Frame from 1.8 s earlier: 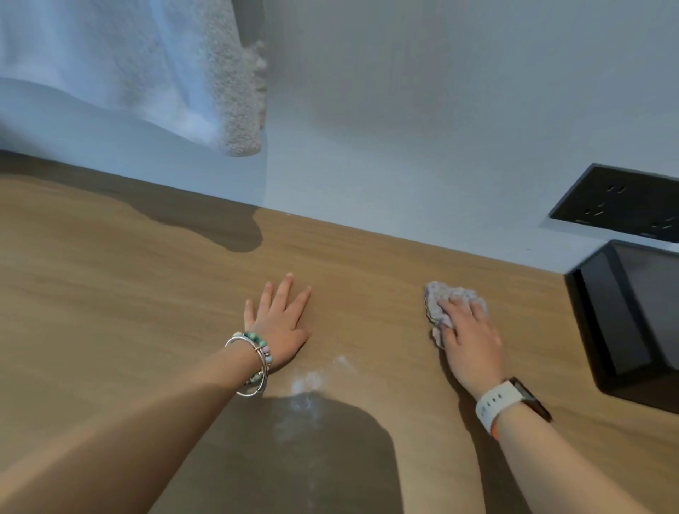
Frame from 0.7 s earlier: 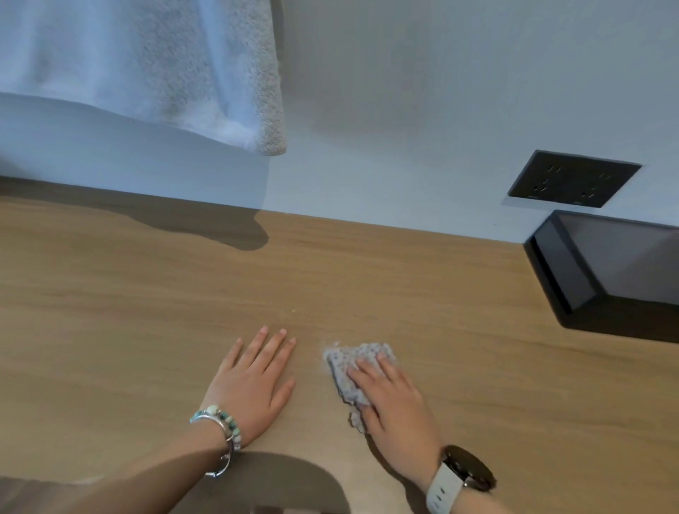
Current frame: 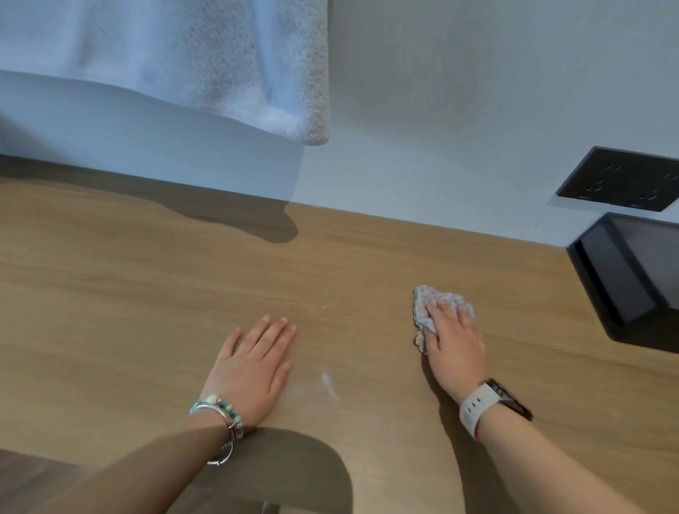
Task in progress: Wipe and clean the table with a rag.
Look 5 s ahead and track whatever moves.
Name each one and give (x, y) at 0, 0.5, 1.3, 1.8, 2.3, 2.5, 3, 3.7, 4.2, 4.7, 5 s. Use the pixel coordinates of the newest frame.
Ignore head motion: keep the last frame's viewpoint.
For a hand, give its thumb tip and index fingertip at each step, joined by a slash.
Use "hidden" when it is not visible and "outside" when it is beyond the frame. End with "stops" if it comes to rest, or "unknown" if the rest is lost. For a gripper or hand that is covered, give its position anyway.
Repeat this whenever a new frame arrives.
small grey rag: (438, 313) (397, 300) (453, 262) (444, 234) (395, 230) (337, 295) (332, 351) (420, 380) (465, 436) (472, 467) (492, 437)
left hand: (287, 346)/(284, 333) (293, 314)/(291, 282) (293, 287)/(294, 265) (294, 291)/(291, 275) (294, 287)/(293, 270) (292, 287)/(293, 270) (257, 345)/(259, 310) (266, 398)/(263, 379) (275, 429)/(283, 365) (275, 442)/(276, 388) (286, 433)/(283, 376)
right hand: (429, 321)/(430, 296) (386, 320)/(382, 299) (438, 269)/(445, 251) (432, 240)/(440, 226) (391, 234)/(386, 221) (338, 311)/(318, 292) (341, 370)/(315, 349) (408, 389)/(405, 355) (450, 456)/(442, 411) (454, 479)/(457, 425) (471, 447)/(481, 405)

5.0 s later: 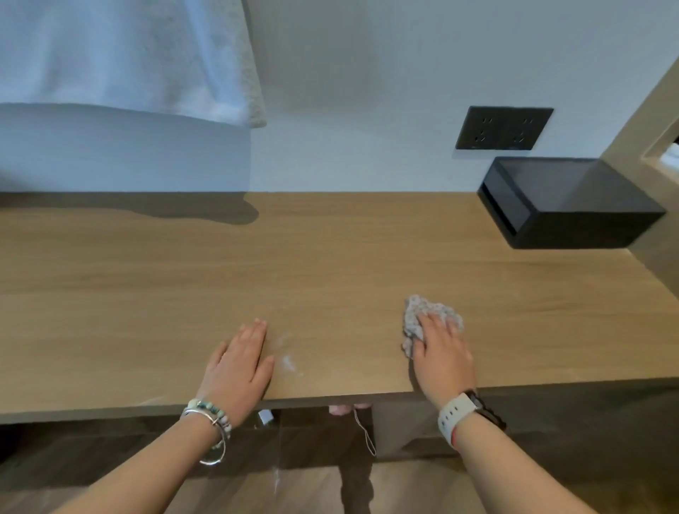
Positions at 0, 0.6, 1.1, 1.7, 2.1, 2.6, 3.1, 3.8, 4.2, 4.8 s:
small grey rag: (429, 322) (569, 312) (449, 283) (515, 275) (376, 326) (323, 340) (291, 342) (316, 314) (302, 320) (207, 365)
left hand: (274, 346)/(265, 312) (385, 309)/(363, 279) (375, 302)/(358, 276) (374, 299)/(363, 280) (299, 319)/(285, 292) (225, 358)/(220, 316) (195, 362)/(210, 312) (180, 358)/(198, 314) (189, 348)/(196, 312) (177, 342)/(187, 314)
right hand: (415, 332)/(420, 304) (551, 319)/(559, 300) (451, 294)/(437, 273) (503, 282)/(499, 262) (378, 338)/(359, 312) (317, 349)/(312, 317) (282, 352)/(284, 319) (304, 325)/(307, 297) (294, 328)/(296, 299) (198, 386)/(194, 357)

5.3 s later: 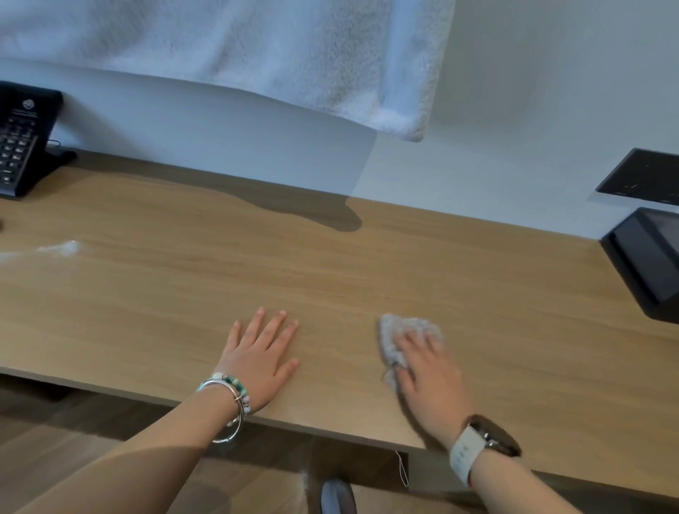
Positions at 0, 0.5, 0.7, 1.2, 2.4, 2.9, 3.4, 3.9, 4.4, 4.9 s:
small grey rag: (407, 341) (352, 322) (437, 272) (422, 263) (359, 226) (358, 242) (349, 278) (350, 299) (372, 312) (405, 346)
left hand: (296, 358)/(298, 310) (298, 317)/(278, 281) (293, 309)/(279, 273) (300, 296)/(282, 266) (302, 273)/(282, 248) (301, 273)/(282, 249) (302, 274)/(281, 249) (298, 292)/(284, 263) (254, 338)/(249, 328) (237, 354)/(264, 309)
right hand: (399, 351)/(398, 318) (359, 345)/(345, 328) (424, 279)/(428, 261) (406, 273)/(409, 259) (361, 232)/(349, 218) (360, 247)/(344, 234) (358, 293)/(339, 281) (358, 312)/(332, 293) (369, 321)/(362, 296) (392, 350)/(400, 326)

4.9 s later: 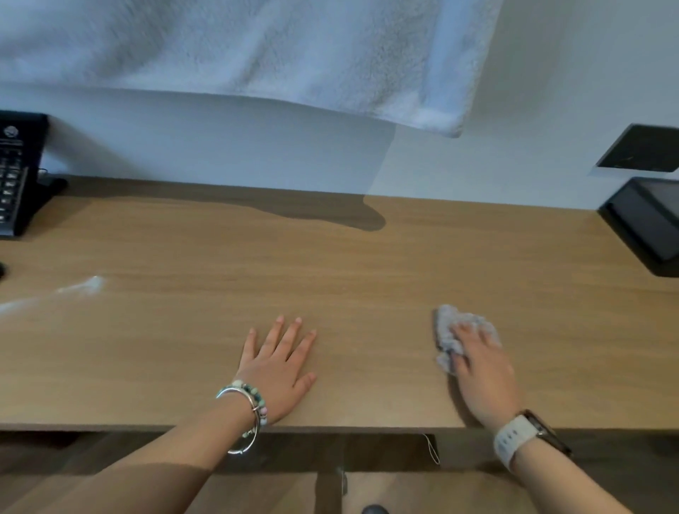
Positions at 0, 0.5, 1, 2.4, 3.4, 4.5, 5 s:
small grey rag: (463, 336) (457, 355) (435, 352) (366, 285) (368, 261) (388, 204) (362, 241)
left hand: (314, 371)/(316, 321) (315, 387)/(309, 326) (291, 376)/(299, 332) (302, 281)/(292, 256) (299, 277)/(290, 247) stops
right hand: (452, 342)/(451, 318) (446, 360)/(445, 332) (419, 361)/(419, 327) (356, 300)/(351, 288) (365, 268)/(352, 255) (376, 212)/(375, 199) (360, 255)/(348, 245)

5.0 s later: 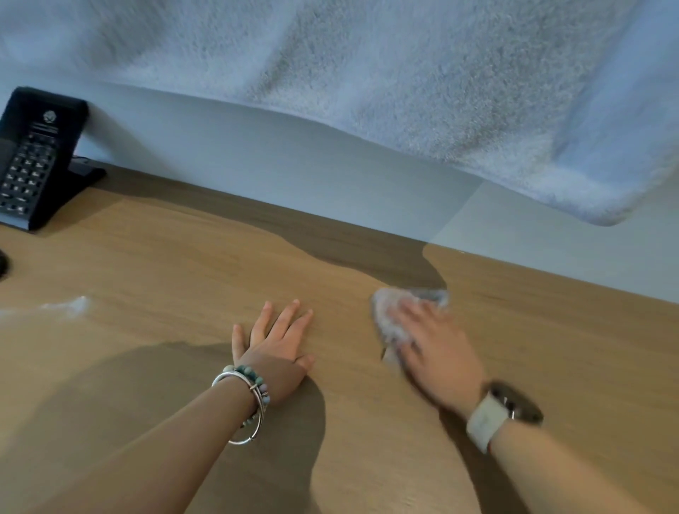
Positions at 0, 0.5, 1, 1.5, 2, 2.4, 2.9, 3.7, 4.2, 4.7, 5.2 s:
small grey rag: (406, 315) (440, 295) (423, 302) (367, 323) (316, 325) (434, 259) (386, 244) (239, 275) (258, 266) (250, 364) (300, 361)
left hand: (310, 346)/(311, 300) (308, 350)/(310, 302) (272, 340)/(268, 298) (243, 330)/(241, 287) (233, 297)/(226, 264) (236, 306)/(232, 267) (232, 308)/(231, 264) (184, 290)/(189, 252) (187, 291)/(189, 255) (188, 288)/(188, 253) (190, 371)/(206, 344)
right hand: (398, 338)/(386, 313) (420, 306)/(418, 278) (399, 306)/(408, 278) (345, 336)/(358, 306) (298, 344)/(303, 311) (407, 264)/(421, 247) (360, 248)/(370, 230) (233, 292)/(226, 270) (252, 282)/(244, 263) (247, 396)/(235, 363) (284, 386)/(292, 341)

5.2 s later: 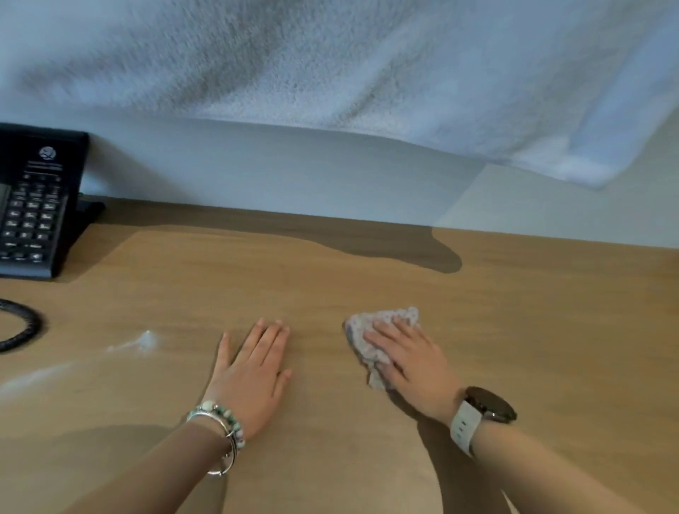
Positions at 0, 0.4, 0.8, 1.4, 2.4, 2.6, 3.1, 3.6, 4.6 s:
small grey rag: (380, 340) (357, 396) (415, 435) (336, 463) (210, 442) (248, 409) (235, 384) (254, 297) (239, 302)
left hand: (283, 374)/(277, 351) (296, 413)/(286, 388) (298, 468)/(282, 389) (234, 508)/(220, 418) outside/(102, 401) outside/(103, 407) (43, 507)/(102, 397) (30, 373)/(31, 318) (147, 303)/(137, 269)
right hand: (378, 362)/(363, 327) (364, 416)/(344, 386) (416, 477)/(397, 437) (317, 488)/(312, 431) (172, 496)/(197, 446) (220, 440)/(242, 383) (210, 404)/(217, 361) (228, 311)/(240, 283) (223, 320)/(227, 301)

